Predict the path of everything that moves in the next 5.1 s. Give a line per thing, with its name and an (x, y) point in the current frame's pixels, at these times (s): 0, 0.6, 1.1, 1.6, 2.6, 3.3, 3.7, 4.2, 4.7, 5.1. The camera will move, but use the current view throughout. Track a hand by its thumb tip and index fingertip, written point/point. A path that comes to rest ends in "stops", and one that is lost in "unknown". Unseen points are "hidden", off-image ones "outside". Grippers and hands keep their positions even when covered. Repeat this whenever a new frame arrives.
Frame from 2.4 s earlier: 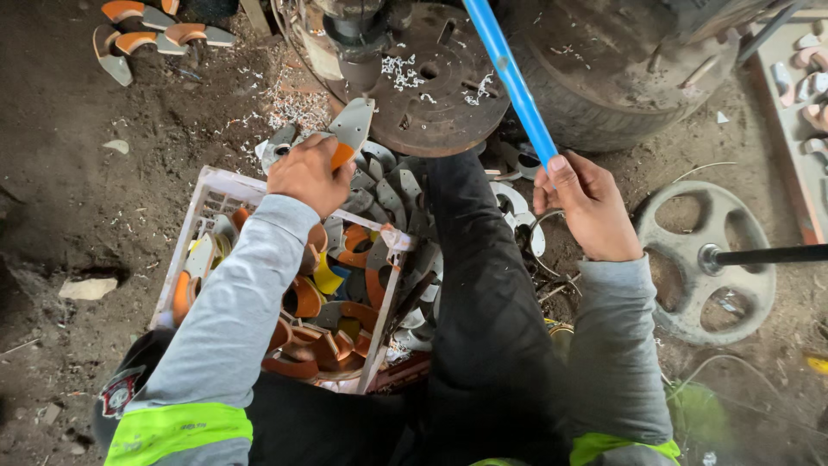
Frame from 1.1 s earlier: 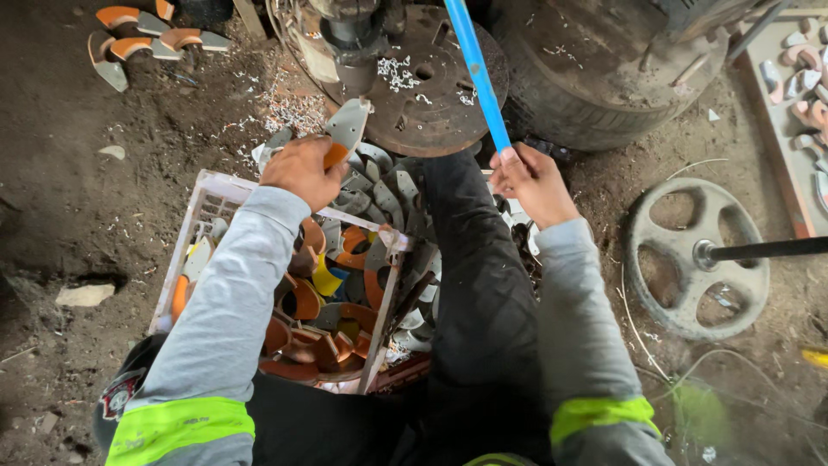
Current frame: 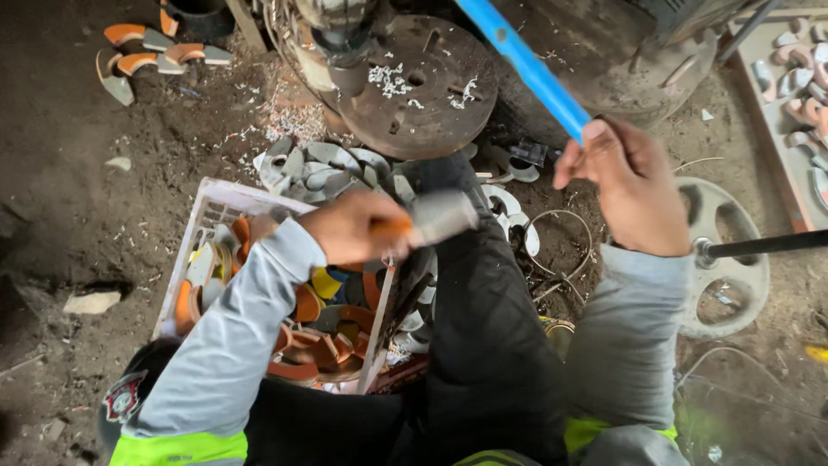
blue drill press lever: (524, 65) (473, 76) (491, 77) (473, 83) (529, 68) (500, 71) (515, 80) (529, 101) (528, 94) (516, 79)
orange and gray curved piece: (422, 221) (337, 144) (333, 143) (335, 143) (388, 189) (341, 191) (310, 229) hidden hidden hidden
left hand: (399, 245)/(403, 231) (341, 174)/(327, 157) (341, 170)/(324, 156) (341, 171)/(323, 155) (383, 178)/(399, 182) (351, 185)/(348, 185) (321, 236)/(310, 234) (164, 396)/(156, 385) (238, 329)/(235, 299) (358, 323)/(367, 321)
right hand: (590, 122)/(567, 152) (517, 155)/(508, 176) (544, 145)/(529, 170) (516, 151)/(506, 174) (611, 119)/(576, 140) (562, 138)/(535, 161) (570, 137)/(543, 162) (569, 138)/(541, 165) (571, 134)/(545, 158) (566, 133)/(542, 157)

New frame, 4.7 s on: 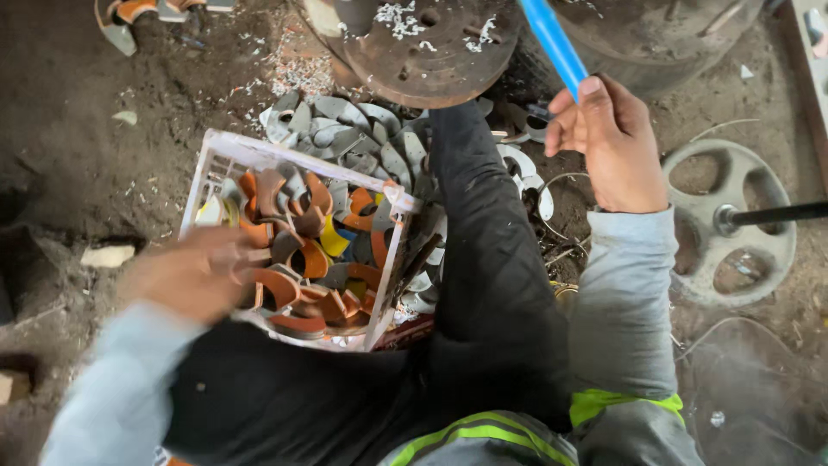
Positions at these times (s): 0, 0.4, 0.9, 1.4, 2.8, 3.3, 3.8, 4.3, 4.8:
blue drill press lever: (550, 32) (538, 14) (531, 13) (530, 16) (493, 31) (542, 16) (516, 28) (478, 29) (478, 24)
orange and gray curved piece: hidden hidden (384, 98) (361, 80) (364, 82) (362, 77) (348, 72) stops
left hand: (237, 281)/(234, 251) (359, 282)/(368, 282) (357, 159)/(358, 117) (358, 116)/(347, 81) (355, 120)/(348, 88) (354, 116)/(345, 82) (341, 110)/(336, 69) stops
right hand: (594, 79)/(563, 109) (589, 78)/(560, 107) (590, 72)/(554, 107) (588, 78)/(552, 107) (518, 107)/(507, 119) (594, 95)/(578, 123) (553, 95)/(537, 125) (496, 90)/(488, 110) (494, 94)/(483, 108)

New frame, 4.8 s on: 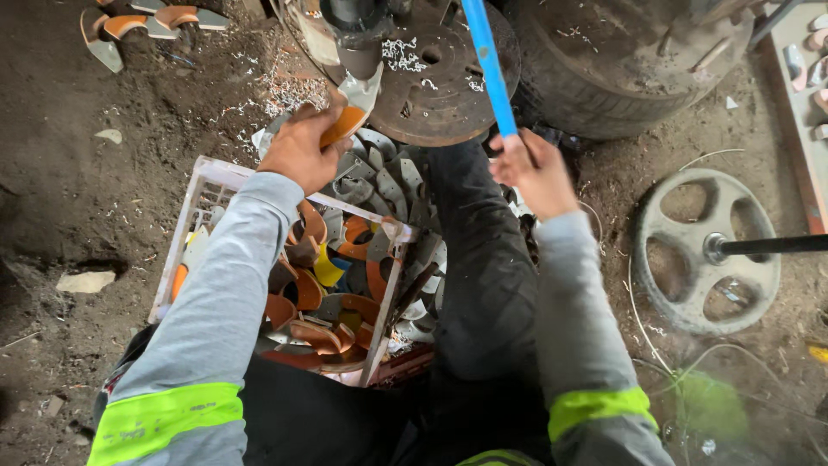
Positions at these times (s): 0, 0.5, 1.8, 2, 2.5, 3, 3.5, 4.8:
blue drill press lever: (490, 65) (495, 64) (502, 65) (559, 56) (519, 65) (514, 68) (494, 66) (522, 61)
orange and gray curved piece: (354, 107) (353, 105) (359, 114) (355, 121) (341, 128) stops
left hand: (350, 142)/(340, 106) (346, 144)/(339, 107) (352, 149)/(345, 111) (354, 154)/(344, 112) (334, 165)/(328, 127) (332, 168)/(326, 128) (331, 166)/(327, 125) (328, 167)/(322, 129)
right hand: (505, 133)/(493, 145) (513, 135)/(501, 152) (540, 142)/(528, 162) (632, 131)/(606, 170) (562, 147)/(547, 171) (548, 145)/(534, 166) (516, 140)/(506, 158) (568, 146)/(552, 169)

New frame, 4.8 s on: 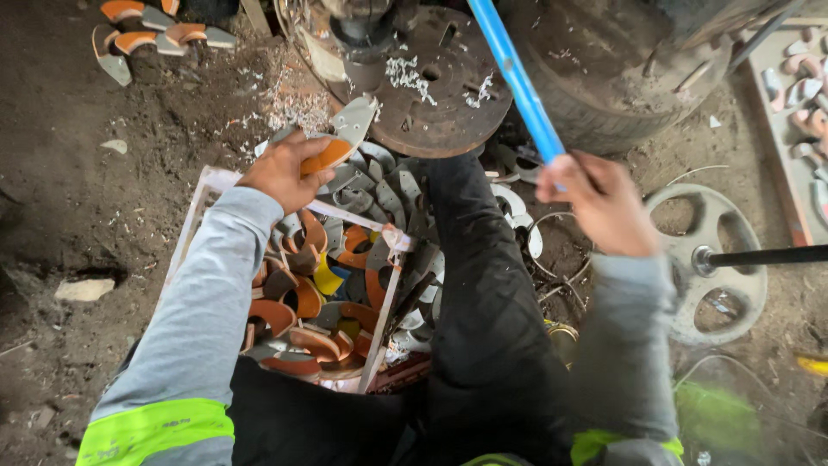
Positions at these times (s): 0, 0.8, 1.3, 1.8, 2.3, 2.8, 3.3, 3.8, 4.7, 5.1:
blue drill press lever: (516, 78) (541, 63) (530, 71) (523, 79) (501, 82) (549, 74) (483, 78) (544, 70) (509, 77) (547, 87)
orange and gray curved piece: (340, 138) (448, 284) (357, 126) (351, 121) (351, 122) (342, 113) (338, 110) (335, 127) (318, 128) (354, 184)
left hand: (328, 177)/(323, 141) (414, 288)/(432, 276) (337, 127)/(349, 131) (331, 124)/(339, 127) (331, 123)/(341, 127) (322, 113)/(331, 119) (322, 111)/(332, 118) (312, 132)/(322, 135) (294, 136)/(304, 138) (366, 199)/(340, 200)
right hand: (560, 158)/(546, 179) (605, 134)/(588, 170) (583, 150)/(565, 183) (565, 161)/(550, 185) (526, 162)/(519, 178) (613, 142)/(589, 174) (506, 155)/(496, 168) (597, 139)/(575, 164) (538, 152)/(535, 169) (597, 151)/(578, 177)

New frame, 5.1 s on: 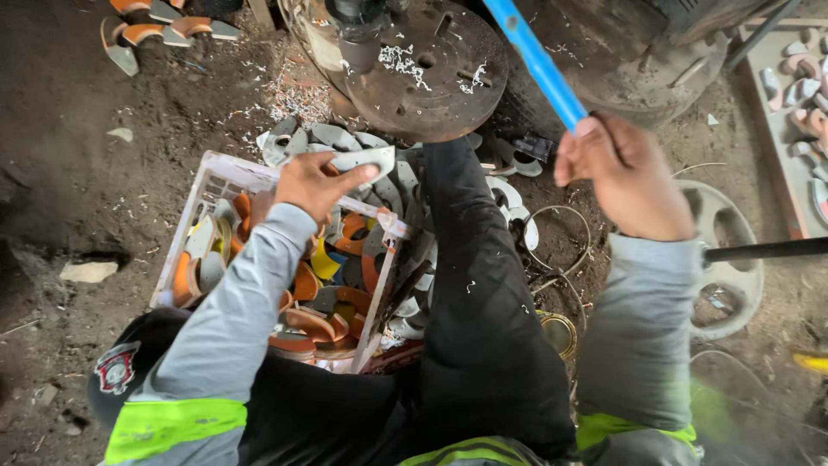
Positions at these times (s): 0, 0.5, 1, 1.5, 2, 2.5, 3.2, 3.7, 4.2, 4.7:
blue drill press lever: (534, 60) (523, 70) (521, 69) (522, 69) (522, 75) (532, 83) (521, 62) (507, 60) (498, 64) (472, 66)
orange and gray curved piece: (353, 163) (372, 205) (394, 214) (433, 235) hidden hidden hidden hidden hidden hidden
orange and gray curved piece: (309, 322) (309, 322) (309, 322) (309, 322) (309, 322) (309, 322) (334, 229) (360, 136) (344, 110) (347, 112)
left hand: (364, 177)/(340, 180) (393, 198)/(346, 211) (422, 225)/(368, 222) (441, 241)/(416, 240) (122, 323)/(116, 319) (41, 397)/(15, 388) (347, 331)/(342, 307) (331, 132)/(320, 109) (316, 105)/(313, 100) (315, 108)/(309, 96)
right hand: (581, 120)/(565, 149) (569, 141)/(555, 164) (566, 142)/(551, 165) (565, 138)/(548, 161) (561, 137)/(544, 158) (564, 128)/(542, 154) (566, 127)/(545, 148) (550, 131)/(531, 153) (541, 136)/(521, 157) (492, 134)/(479, 146)

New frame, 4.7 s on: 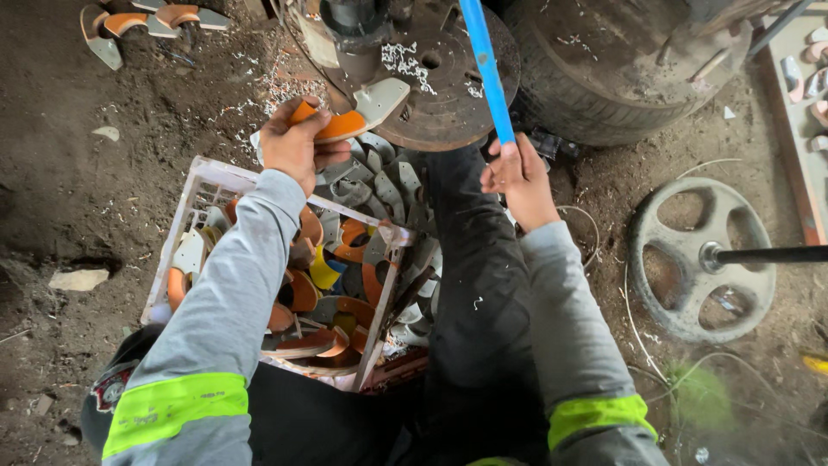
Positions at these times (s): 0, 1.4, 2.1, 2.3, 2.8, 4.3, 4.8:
blue drill press lever: (488, 69) (546, 73) (557, 76) (506, 75) (553, 71) (495, 73) (513, 78)
orange and gray curved piece: (353, 115) (339, 109) (343, 107) (341, 108) (340, 108) (320, 120) (321, 119)
left hand: (320, 112)/(313, 98) (308, 106)/(300, 97) (311, 105)/(303, 95) (310, 105)/(301, 97) (312, 105)/(305, 99) (288, 117)/(283, 103) (287, 115)/(282, 104)
right hand: (508, 141)/(493, 152) (595, 145)/(572, 168) (610, 157)/(584, 177) (536, 155)/(521, 170) (618, 152)/(594, 179) (515, 144)/(503, 158) (541, 153)/(526, 168)

